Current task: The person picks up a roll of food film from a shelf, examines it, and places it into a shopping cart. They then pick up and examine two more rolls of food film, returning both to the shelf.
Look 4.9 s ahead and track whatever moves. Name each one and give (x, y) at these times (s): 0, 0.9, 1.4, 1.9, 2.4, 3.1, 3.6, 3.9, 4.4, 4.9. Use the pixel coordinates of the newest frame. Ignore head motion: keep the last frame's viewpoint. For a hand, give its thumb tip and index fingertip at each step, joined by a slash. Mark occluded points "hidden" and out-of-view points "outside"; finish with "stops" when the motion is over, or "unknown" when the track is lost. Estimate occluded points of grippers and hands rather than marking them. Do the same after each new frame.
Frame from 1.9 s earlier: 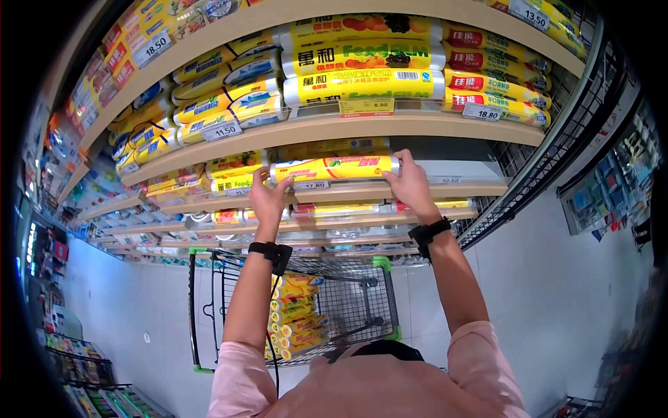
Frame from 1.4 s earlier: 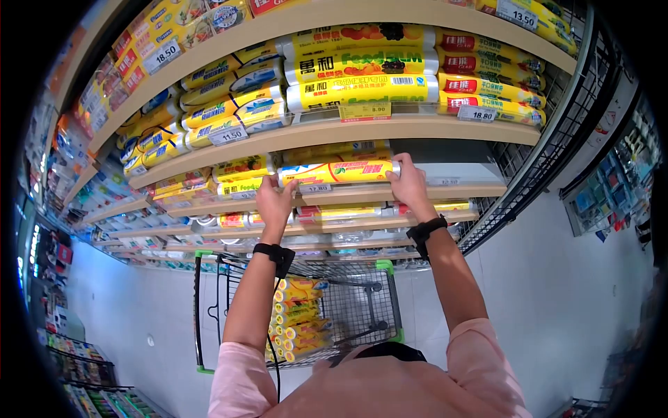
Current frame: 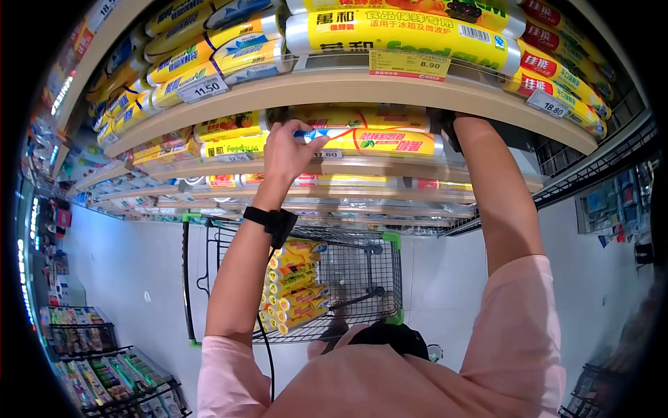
yellow food film roll: (365, 143) (362, 136) (373, 125) (372, 103) (358, 106) stops
yellow food film roll: hidden hidden hidden hidden hidden (302, 297) (302, 297) (302, 297) (298, 297) (316, 294)
left hand: (325, 143)/(305, 129) (356, 139)/(333, 117) (372, 135)/(348, 116) (367, 115)/(354, 100) (369, 139)/(347, 123) (290, 336)/(282, 327) (255, 328)/(250, 321) (242, 324)/(237, 317) (234, 336)/(230, 328) (230, 332)/(228, 325)

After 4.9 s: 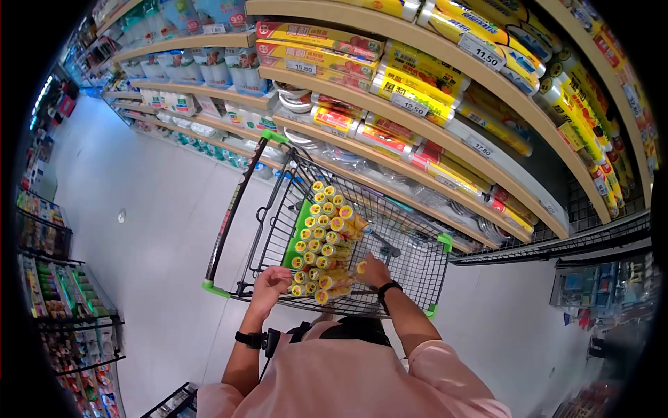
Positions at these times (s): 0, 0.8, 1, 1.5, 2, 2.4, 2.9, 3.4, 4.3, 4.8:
yellow food film roll: (363, 270) (419, 263) (431, 266) (444, 256) (426, 222) (423, 236) (451, 249) (484, 252) (517, 188) (504, 148)
left hand: (289, 283)/(289, 273) (373, 289)/(372, 273) (402, 297)/(401, 259) (442, 291)/(435, 264) (450, 270)/(447, 242) (420, 239)/(420, 214) (407, 234)/(408, 221) (458, 243)/(463, 236) (490, 167)/(482, 155) (480, 127)/(468, 105)
right hand: (356, 278)/(369, 261) (436, 269)/(445, 251) (455, 271)/(462, 253) (485, 270)/(493, 243) (457, 291)/(457, 268) (462, 294)/(467, 268) (496, 276)/(506, 252) (524, 269)/(524, 255) (550, 219)/(553, 207) (540, 177)/(542, 174)

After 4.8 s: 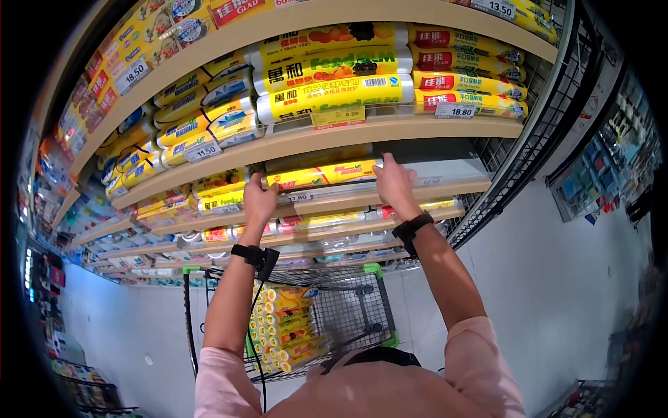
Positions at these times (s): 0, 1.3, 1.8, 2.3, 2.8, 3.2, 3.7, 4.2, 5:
left hand: (276, 185)/(260, 174) (301, 177)/(284, 177) (294, 188)/(288, 188) (335, 301)/(338, 310) (323, 325)/(328, 330) (306, 301)/(299, 295) (294, 187)/(281, 170) (286, 169)/(281, 165) (303, 164)/(293, 157)
right hand: (377, 169)/(383, 162) (376, 164)/(379, 164) (415, 278)/(416, 270) (422, 303)/(422, 298) (404, 310)/(405, 304) (404, 302)/(403, 296) (408, 218)/(404, 208) (372, 181)/(371, 167) (374, 176)/(368, 169)

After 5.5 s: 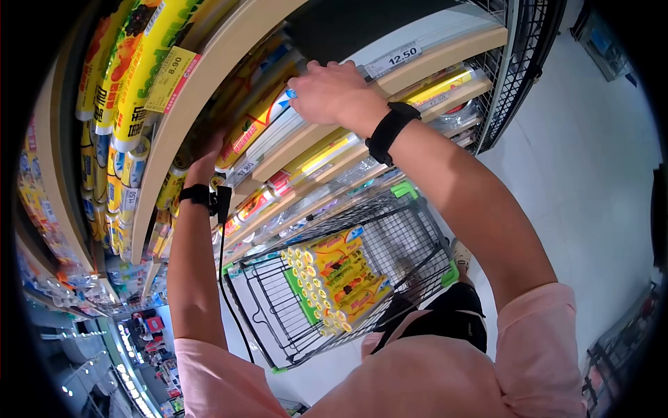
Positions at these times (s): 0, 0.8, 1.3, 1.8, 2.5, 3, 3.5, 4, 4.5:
yellow food film roll: (256, 124) (255, 125) (253, 126) (254, 126) (255, 118) (260, 107) (259, 105) (251, 110) (251, 110)
left hand: (228, 122)/(221, 121) (222, 113)/(219, 113) (226, 116)/(226, 109) (225, 118)/(223, 110) (232, 157)/(214, 146) (236, 146)/(217, 130) (235, 146)/(221, 132) (214, 197)/(205, 188) (292, 290)/(291, 286)
right hand: (299, 101)/(303, 87) (306, 98)/(307, 96) (307, 97)/(307, 96) (301, 97)/(306, 90) (302, 95)/(310, 89) (292, 96)/(308, 85) (275, 113)/(299, 83) (279, 104)/(299, 82) (372, 215)/(373, 213)

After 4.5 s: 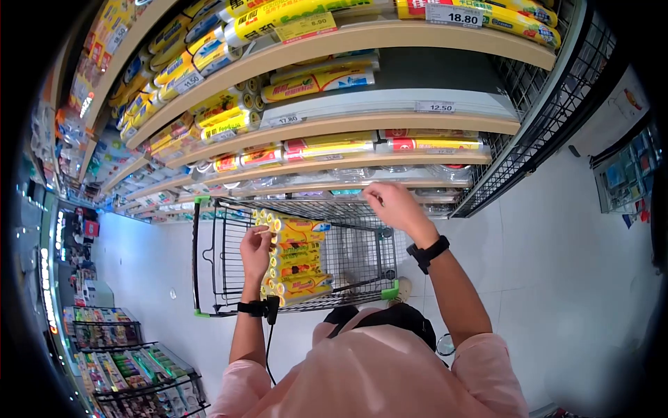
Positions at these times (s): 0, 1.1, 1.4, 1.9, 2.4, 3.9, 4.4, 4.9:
yellow food film roll: (305, 282) (305, 282) (305, 282) (302, 287) (301, 287) (307, 203) (298, 201) (296, 192)
left hand: (268, 232)/(268, 229) (240, 267)/(239, 262) (237, 275)/(236, 270) (237, 283)/(236, 278) (236, 282)/(234, 276) (218, 219)/(226, 205) (212, 218)/(230, 218) (213, 233)/(220, 222)
right hand: (370, 196)/(369, 197) (323, 276)/(329, 274) (286, 287)/(288, 279) (282, 291)/(280, 280) (283, 292)/(278, 281) (360, 190)/(355, 185) (331, 200)/(336, 178) (312, 190)/(311, 185)

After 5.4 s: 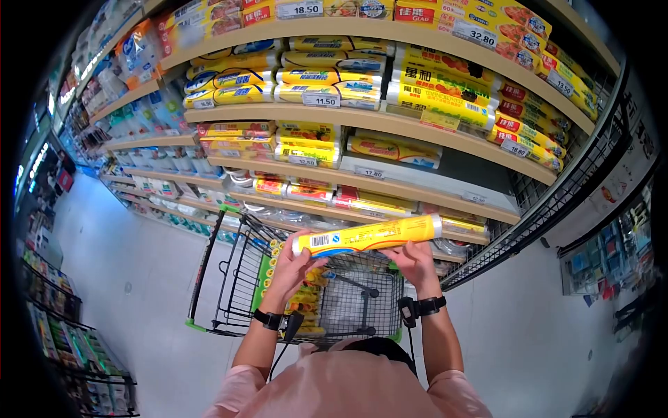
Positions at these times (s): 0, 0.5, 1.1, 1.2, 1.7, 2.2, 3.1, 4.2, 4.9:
yellow food film roll: (367, 236) (363, 244) (361, 244) (367, 247) (388, 237) (368, 236) (401, 163) (392, 168) (392, 168)
left hand: (307, 249)/(308, 233) (311, 263)/(302, 247) (301, 253)/(300, 248) (307, 256)/(307, 251) (358, 267)/(352, 247) (359, 232)/(360, 230) (373, 167)/(364, 155) (306, 274)/(305, 270) (279, 331)/(278, 329)
right hand: (408, 239)/(398, 223) (405, 243)/(400, 225) (397, 245)/(391, 233) (384, 252)/(380, 238) (372, 271)/(382, 251) (407, 266)/(422, 244) (438, 170)/(447, 163) (423, 246)/(423, 243) (390, 307)/(391, 304)

